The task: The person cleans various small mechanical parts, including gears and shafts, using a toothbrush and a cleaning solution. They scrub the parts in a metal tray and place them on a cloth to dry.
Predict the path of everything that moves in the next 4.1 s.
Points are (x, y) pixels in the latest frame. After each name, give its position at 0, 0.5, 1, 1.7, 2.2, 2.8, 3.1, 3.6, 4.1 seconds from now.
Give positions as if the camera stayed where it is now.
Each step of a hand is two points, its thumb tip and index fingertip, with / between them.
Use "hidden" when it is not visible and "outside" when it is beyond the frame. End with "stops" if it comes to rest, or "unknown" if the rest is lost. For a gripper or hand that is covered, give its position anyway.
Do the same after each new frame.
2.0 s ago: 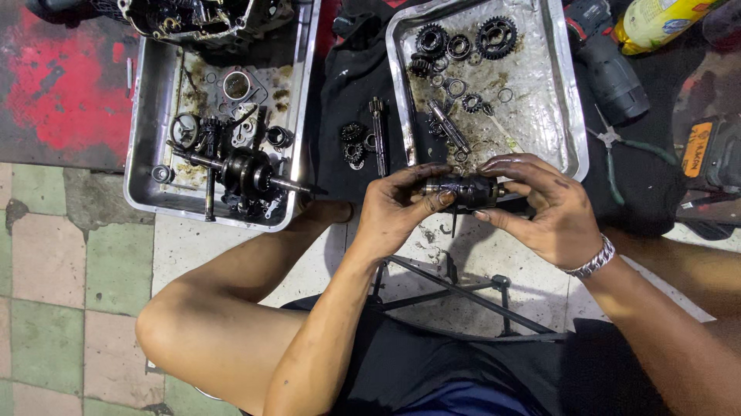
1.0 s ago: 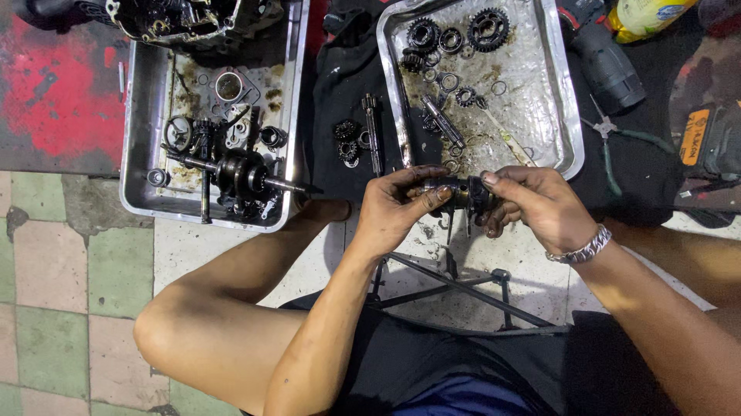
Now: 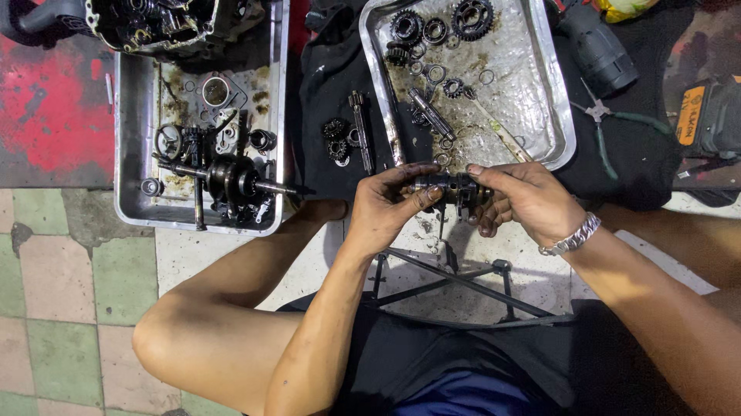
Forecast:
grooved metal shift drum: (446, 188) (445, 190) (445, 188) (448, 187) (401, 153) (405, 158) (417, 163) (435, 178) (434, 190)
shift fork with ring collar: (465, 196) (467, 197) (466, 196) (460, 187) (510, 132) (500, 101) (495, 109) stops
left hand: (437, 194)/(435, 170) (438, 195)/(437, 170) (438, 194)/(436, 170) (434, 190)/(432, 171) (379, 156)/(379, 145) (373, 156)/(385, 160) (388, 163)/(391, 149) (421, 195)/(414, 162) (431, 209)/(420, 170)
right hand: (477, 172)/(470, 192) (476, 172)/(470, 196) (478, 172)/(472, 194) (464, 204)/(463, 172) (517, 128)/(516, 119) (488, 112)/(508, 83) (446, 171)/(443, 130) (448, 197)/(452, 164) (466, 174)/(450, 167)

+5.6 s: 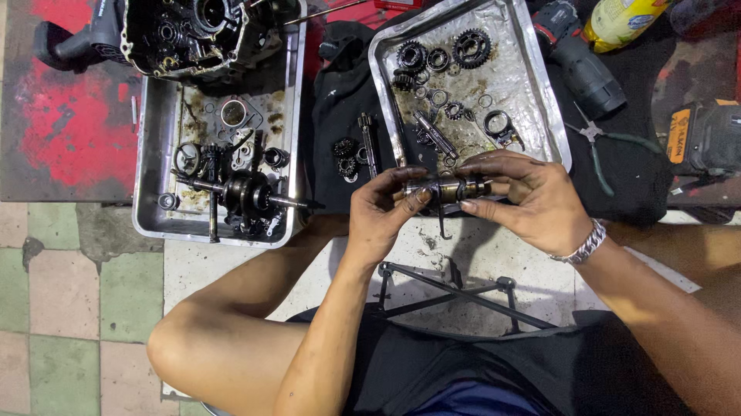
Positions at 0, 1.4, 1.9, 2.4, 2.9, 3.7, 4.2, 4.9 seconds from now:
grooved metal shift drum: (447, 190) (444, 196) (444, 203) (441, 206) (442, 195) (440, 207) stops
left hand: (426, 197)/(422, 172) (431, 217)/(426, 180) (432, 225)/(437, 187) (444, 231)/(424, 173) (423, 197)/(412, 168) (420, 193)/(420, 182) (433, 218)/(427, 178) (437, 224)/(430, 186)
right hand: (471, 210)/(466, 171) (472, 202)/(466, 178) (473, 182)/(467, 204) (477, 187)/(463, 200) (467, 216)/(467, 180) (463, 224)/(464, 192) (467, 204)/(471, 189) (471, 204)/(468, 192)

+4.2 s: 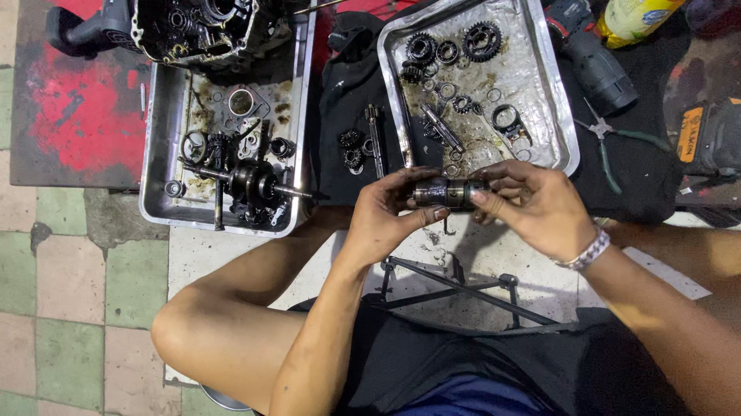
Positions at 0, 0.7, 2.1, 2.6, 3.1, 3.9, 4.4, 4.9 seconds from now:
grooved metal shift drum: (447, 194) (449, 198) (385, 156) (333, 130) (346, 108) (357, 105) stops
shift fork with ring collar: (507, 120) (507, 120) (507, 120) (507, 120) (507, 120) (524, 145) (432, 149) (430, 127)
green and white toothbrush: (501, 138) (501, 138) (501, 138) (495, 141) (506, 152) (605, 133) (489, 145) (493, 131)
left hand: (443, 215)/(437, 174) (446, 221)/(440, 182) (373, 156)/(378, 158) (335, 140)/(321, 142) (340, 114)/(330, 106) (491, 155)/(487, 138) (405, 145)/(408, 159) (402, 142)/(410, 139)
right hand: (477, 201)/(481, 186) (481, 202)/(478, 189) (496, 167)/(505, 150) (498, 162)/(512, 142) (495, 160)/(508, 146) (570, 155)/(578, 141) (480, 170)/(474, 154) (493, 175)/(487, 155)

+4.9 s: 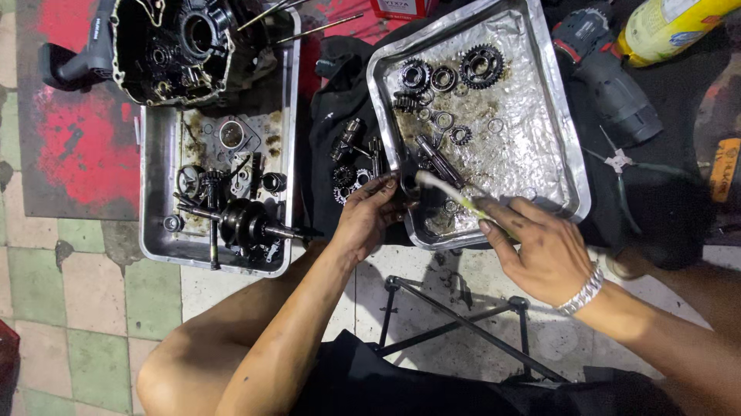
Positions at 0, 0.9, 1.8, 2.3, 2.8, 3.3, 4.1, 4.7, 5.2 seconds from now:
shift fork with ring collar: (405, 188) (413, 199) (414, 193) (422, 193) (421, 193) (420, 194) (414, 197) (400, 192) (406, 190)
green and white toothbrush: (468, 205) (472, 218) (485, 204) (469, 201) (467, 204) (474, 201) (459, 217) (451, 219) (452, 218)
left hand: (391, 185)/(401, 179) (414, 212)/(417, 182) (402, 189)/(399, 185) (415, 198)/(414, 193) (411, 196)/(410, 193) (405, 195)/(405, 193) (401, 195)/(407, 190) (393, 192)/(400, 181) (396, 192)/(406, 180)
right hand: (487, 228)/(482, 201) (501, 222)/(486, 225) (497, 225)/(503, 216) (489, 221)/(484, 204) (486, 227)/(483, 208) (495, 226)/(494, 207) (476, 240)/(472, 209) (468, 244)/(463, 212) (469, 239)/(469, 218)

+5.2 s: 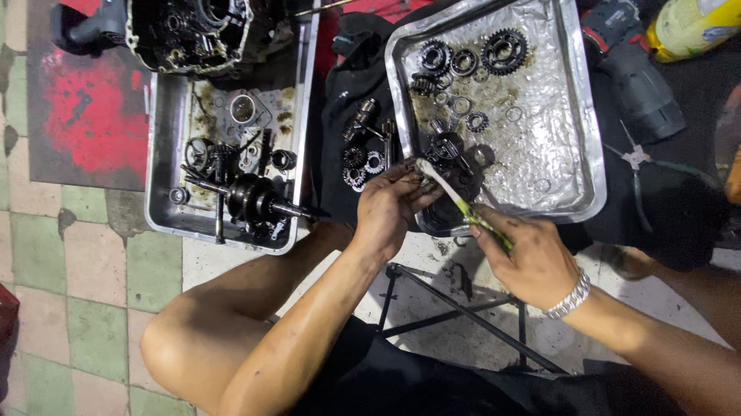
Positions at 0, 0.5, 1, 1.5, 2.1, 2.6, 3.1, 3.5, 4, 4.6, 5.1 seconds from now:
shift fork with ring collar: (419, 176) (418, 177) (419, 179) (415, 178) (414, 181) (417, 177) (426, 189) (430, 188) (413, 168) (426, 179) (426, 175)
green and white toothbrush: (464, 207) (462, 214) (470, 198) (468, 201) (470, 197) (469, 205) (472, 205) (478, 190) (471, 210) (476, 198) (494, 201)
left hand: (408, 178)/(419, 166) (405, 172)/(418, 170) (407, 174)/(418, 170) (405, 175)/(415, 170) (397, 175)/(407, 170) (411, 177)/(417, 165) (423, 189)/(428, 175) (427, 190)/(429, 175) (413, 178)/(410, 159) (421, 188)/(419, 176) (408, 185)/(408, 172)
right hand: (481, 229)/(481, 208) (481, 239)/(479, 213) (494, 225)/(489, 193) (495, 230)/(488, 198) (498, 226)/(490, 191) (488, 233)/(487, 197) (481, 234)/(487, 202) (488, 223)/(493, 203) (490, 241)/(490, 206) (492, 224)/(489, 201) (500, 217)/(501, 200)

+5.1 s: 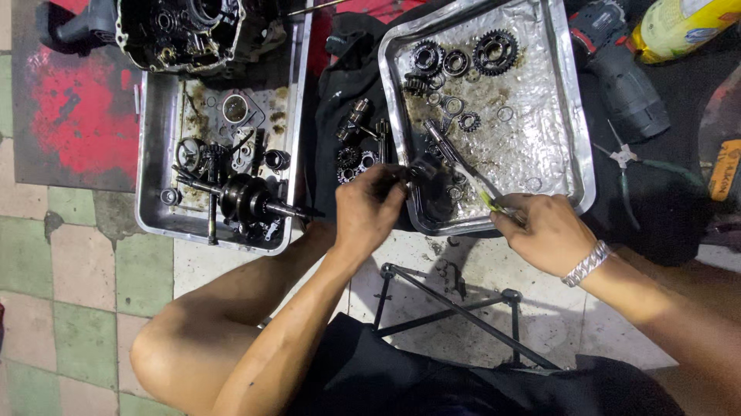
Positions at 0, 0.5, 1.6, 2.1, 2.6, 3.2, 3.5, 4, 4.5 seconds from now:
shift fork with ring collar: (419, 172) (352, 164) (363, 146) stops
green and white toothbrush: (486, 199) (513, 185) (511, 192) (501, 194) (504, 192) stops
short splined steel shaft: (443, 144) (443, 144) (379, 150) (325, 174) stops
left hand: (401, 182)/(402, 169) (352, 177)/(340, 163) (377, 169)/(376, 174) (342, 190)/(325, 199) (432, 159)/(422, 149) (430, 143)/(425, 123) (423, 135)/(427, 128) (424, 137)/(426, 122) (430, 135)/(430, 120)
right hand: (492, 214)/(493, 198) (518, 205)/(525, 196) (515, 213)/(526, 201) (508, 217)/(521, 208) (512, 214)/(519, 206) (515, 218)/(526, 202) (512, 219)/(526, 195) (512, 220)/(525, 204) (513, 220)/(523, 207)

